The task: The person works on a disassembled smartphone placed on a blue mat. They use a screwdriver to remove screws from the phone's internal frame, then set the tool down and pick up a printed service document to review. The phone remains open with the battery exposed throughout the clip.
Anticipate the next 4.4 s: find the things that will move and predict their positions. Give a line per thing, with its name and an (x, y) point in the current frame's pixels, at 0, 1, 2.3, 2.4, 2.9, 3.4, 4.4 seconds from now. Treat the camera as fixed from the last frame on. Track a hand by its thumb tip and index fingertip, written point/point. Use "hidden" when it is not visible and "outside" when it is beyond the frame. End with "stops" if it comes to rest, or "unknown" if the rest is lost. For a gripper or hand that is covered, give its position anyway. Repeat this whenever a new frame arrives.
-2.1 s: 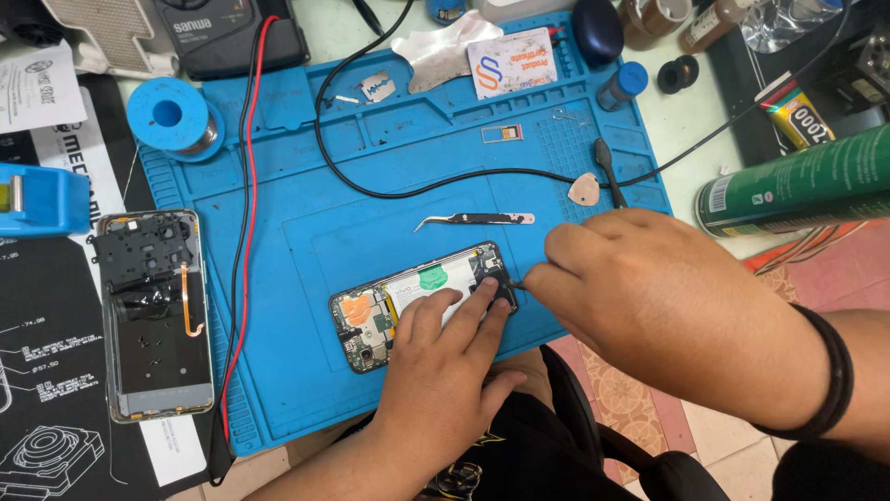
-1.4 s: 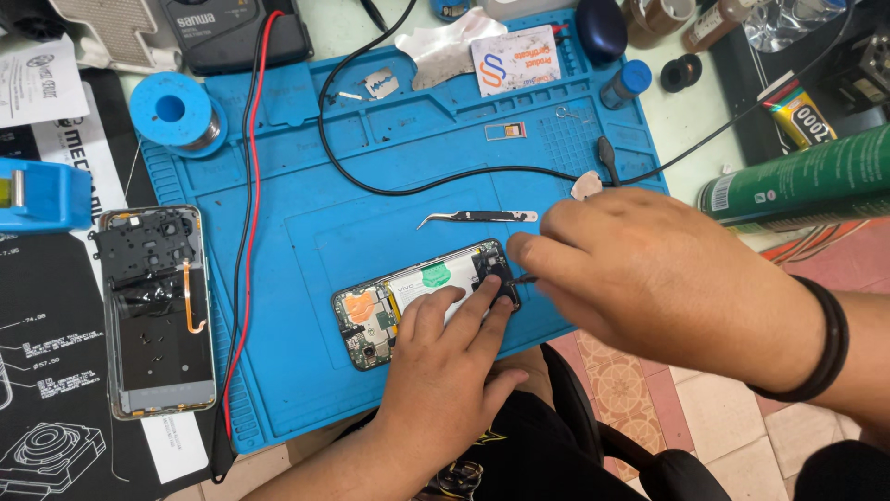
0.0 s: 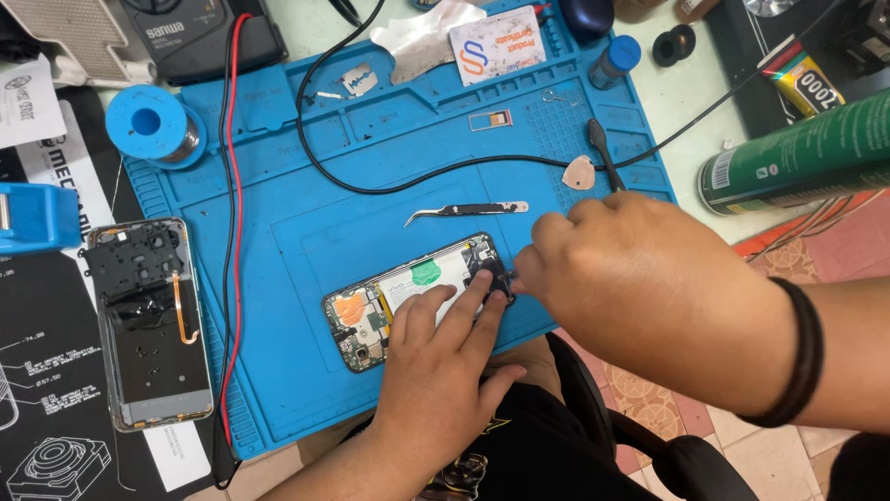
silver precision screwdriver: (519, 284) (573, 270) (587, 313) (589, 311) (551, 242) (529, 243) (505, 245)
opened smartphone with exposed battery: (417, 299) (418, 281) (416, 291) stops
left hand: (517, 374)/(499, 294) (476, 314)/(452, 289) (503, 347)/(492, 317) (511, 349)/(481, 293) (527, 380)/(500, 294) stops
right hand: (566, 289)/(561, 268) (593, 270)/(600, 251) (614, 320)/(618, 292) (619, 311)/(623, 285) (577, 255)/(576, 234) (550, 250)/(576, 234) (518, 251)/(510, 220)

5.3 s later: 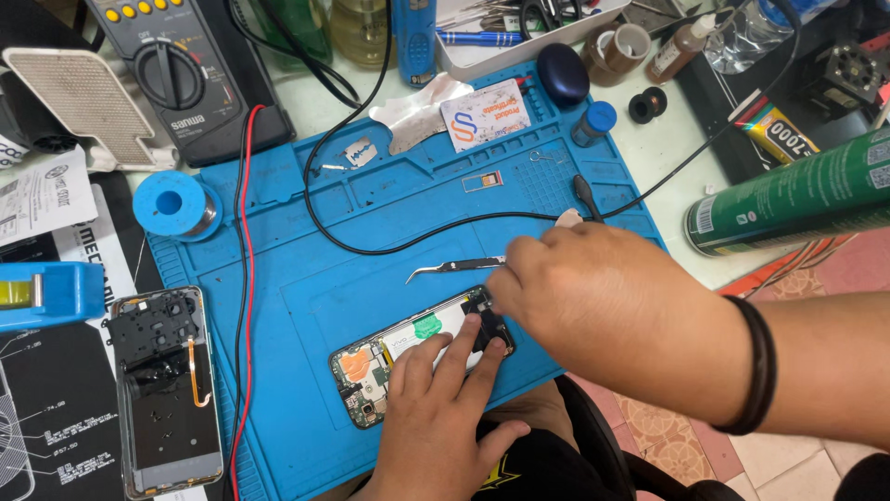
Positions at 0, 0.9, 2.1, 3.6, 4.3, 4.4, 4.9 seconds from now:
silver precision screwdriver: hidden (542, 324) (580, 380) (512, 278) (490, 284) (491, 284) hidden
left hand: (521, 435)/(499, 345) (482, 380)/(459, 345) (502, 431)/(496, 418) (532, 421)/(499, 333) stops
right hand: (539, 313)/(527, 295) (570, 341)/(562, 306) (610, 382)/(606, 356) (534, 290)/(539, 271) (517, 291)/(519, 278) (517, 291)/(518, 278) (500, 287)/(487, 266)

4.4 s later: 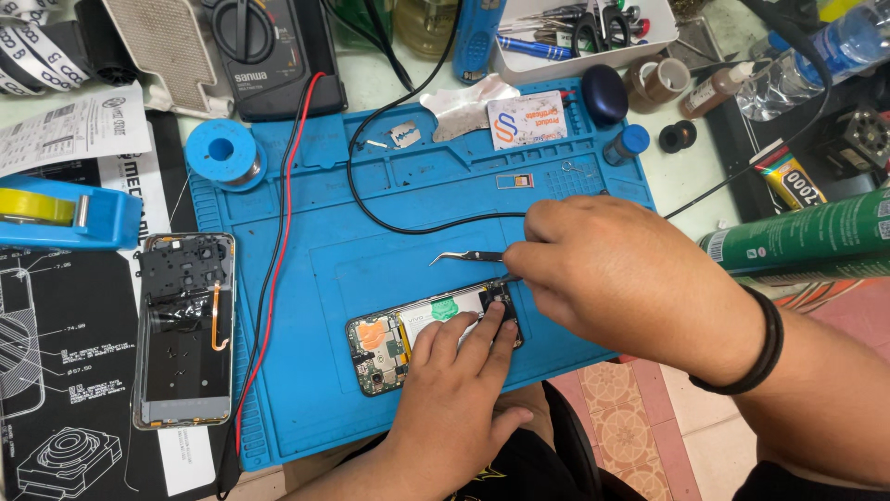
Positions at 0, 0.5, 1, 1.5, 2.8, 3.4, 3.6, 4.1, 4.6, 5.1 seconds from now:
silver precision screwdriver: (512, 278) hidden hidden hidden (520, 277) (566, 362) (576, 372) (581, 391) (608, 316) (553, 299)
left hand: (524, 420)/(507, 328) (528, 422)/(509, 328) (523, 422)/(507, 326) (521, 424)/(505, 331) (530, 399)/(510, 339) (494, 389)/(487, 375) (487, 399)/(478, 386) (510, 433)/(502, 420) (523, 422)/(505, 350) (532, 427)/(506, 338)
right hand: (535, 288)/(539, 276) (519, 282)/(510, 261) (515, 289)/(504, 257) (527, 287)/(534, 266) (535, 293)/(544, 267) (587, 369)/(592, 354) (602, 381)/(605, 364) (601, 408)/(603, 377) (637, 338)/(633, 311) (572, 316)/(586, 305)

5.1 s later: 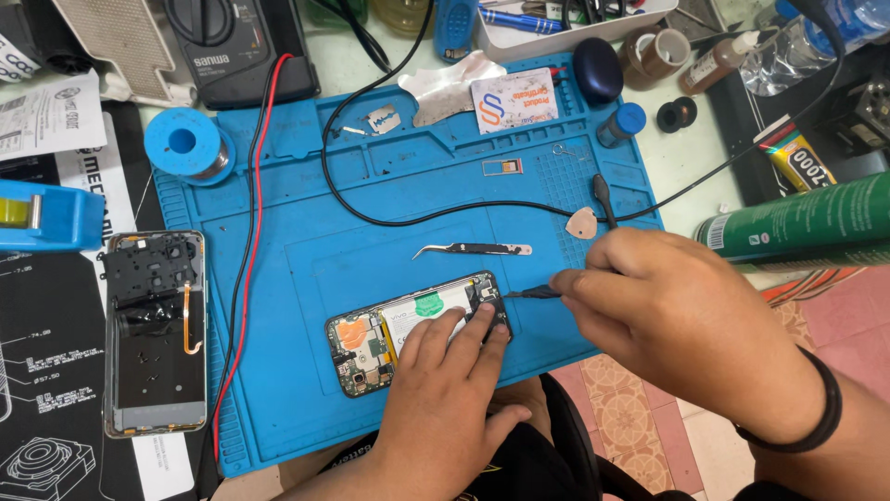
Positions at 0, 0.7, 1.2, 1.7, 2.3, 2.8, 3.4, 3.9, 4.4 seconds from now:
silver precision screwdriver: (544, 291) (516, 296) (517, 292) (508, 293) (511, 298) hidden hidden hidden (572, 306)
right hand: (563, 309)/(578, 297) (552, 306)/(555, 296) (553, 299)/(556, 289) (546, 302)/(531, 275) (542, 302)/(530, 277) (524, 312)/(545, 296) (550, 309)/(553, 297) (562, 317)/(550, 297) (588, 322)/(598, 306)

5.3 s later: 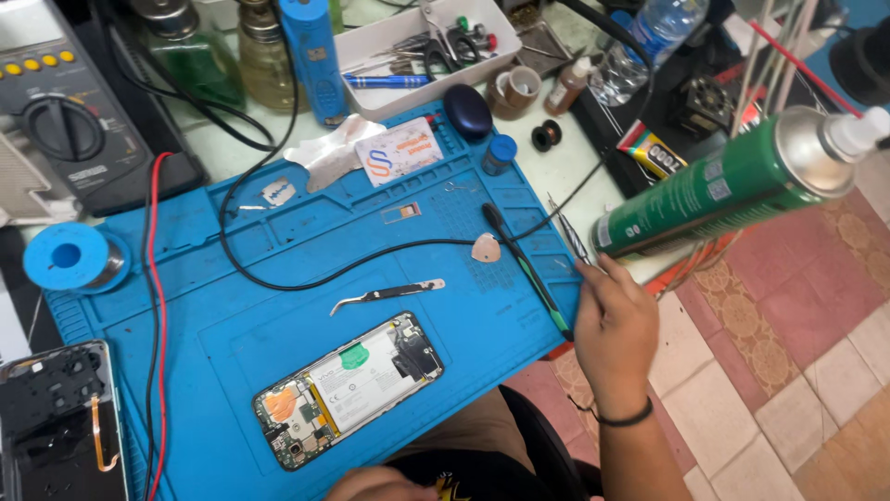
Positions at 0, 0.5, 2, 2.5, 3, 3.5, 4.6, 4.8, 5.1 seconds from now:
silver precision screwdriver: (572, 237) (496, 279) stops
opened smartphone with exposed battery: (348, 391) (402, 359) (363, 394) (378, 373) (184, 385) (167, 391) (129, 387) stops
small SIM card tray: (402, 213) (402, 213) (402, 213) (402, 213) (402, 213) (402, 213) (418, 203) stops
left hand: (430, 482)/(427, 473) outside (345, 458)/(361, 377) outside/(296, 409) outside outside (165, 484)/(80, 488) (170, 485)/(91, 486) (173, 486)/(91, 494)
right hand: (589, 281)/(586, 264) (430, 402)/(390, 327) (371, 347)/(350, 341) (395, 349)/(375, 345) (177, 382)/(179, 363) (166, 386)/(184, 335) (449, 205)/(444, 188) (443, 203)/(439, 188) (443, 204)/(446, 195)

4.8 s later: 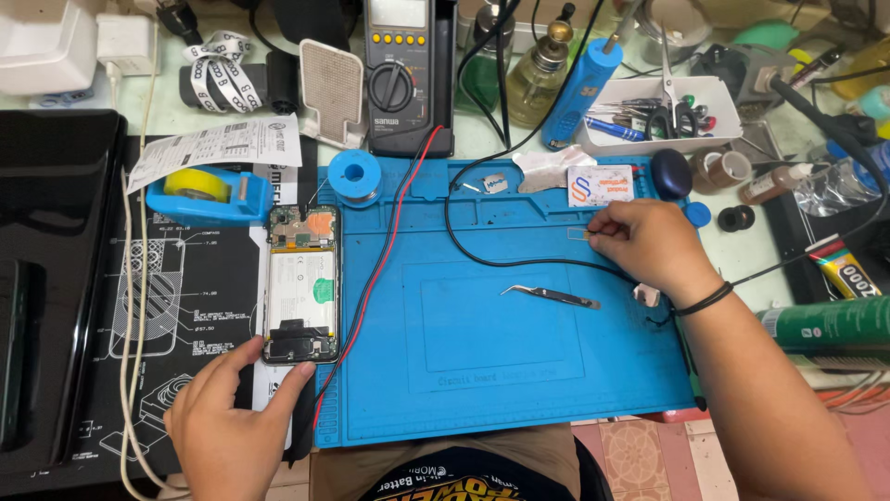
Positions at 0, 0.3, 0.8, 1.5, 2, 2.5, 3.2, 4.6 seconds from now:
opened smartphone with exposed battery: (303, 284) (305, 284) (306, 286) (309, 285) (312, 287) (310, 285) (290, 298) (290, 298)
small SIM card tray: (581, 232) (584, 236) (510, 209) (516, 209) hidden hidden hidden (454, 232)
blue spool of solder wire: (355, 178) (355, 178) (355, 178) (355, 178) (360, 180) (355, 174) (150, 80) hidden
left hand: (307, 373)/(258, 346) (310, 375)/(258, 352) (310, 375)/(260, 353) (318, 368)/(273, 345) (297, 365)/(265, 348) (321, 358)/(277, 340) (229, 122)/(159, 53) outside
right hand: (596, 242)/(597, 229) (595, 244)/(600, 237) (523, 213)/(527, 205) (538, 204)/(546, 195) (405, 211)/(377, 157) (401, 209)/(367, 140) (247, 146)/(189, 38) outside

